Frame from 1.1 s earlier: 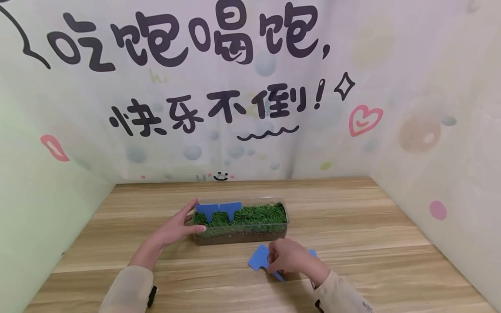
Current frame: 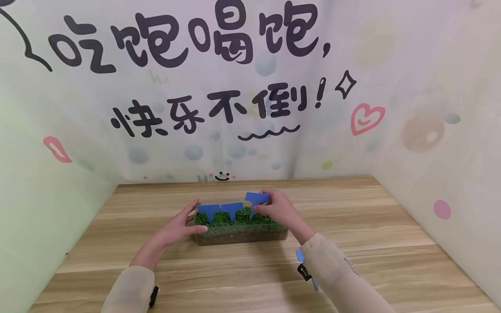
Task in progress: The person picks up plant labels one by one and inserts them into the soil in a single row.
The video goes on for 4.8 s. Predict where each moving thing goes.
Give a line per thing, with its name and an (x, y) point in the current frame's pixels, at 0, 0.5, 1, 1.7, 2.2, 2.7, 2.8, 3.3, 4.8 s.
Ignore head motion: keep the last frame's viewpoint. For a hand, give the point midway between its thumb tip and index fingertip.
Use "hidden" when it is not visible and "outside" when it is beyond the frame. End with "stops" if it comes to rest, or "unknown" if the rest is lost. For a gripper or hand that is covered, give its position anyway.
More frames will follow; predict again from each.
right hand: (255, 207) (252, 213) (253, 212) (256, 211) (259, 209) (263, 203) (266, 202) (284, 213) (310, 264)

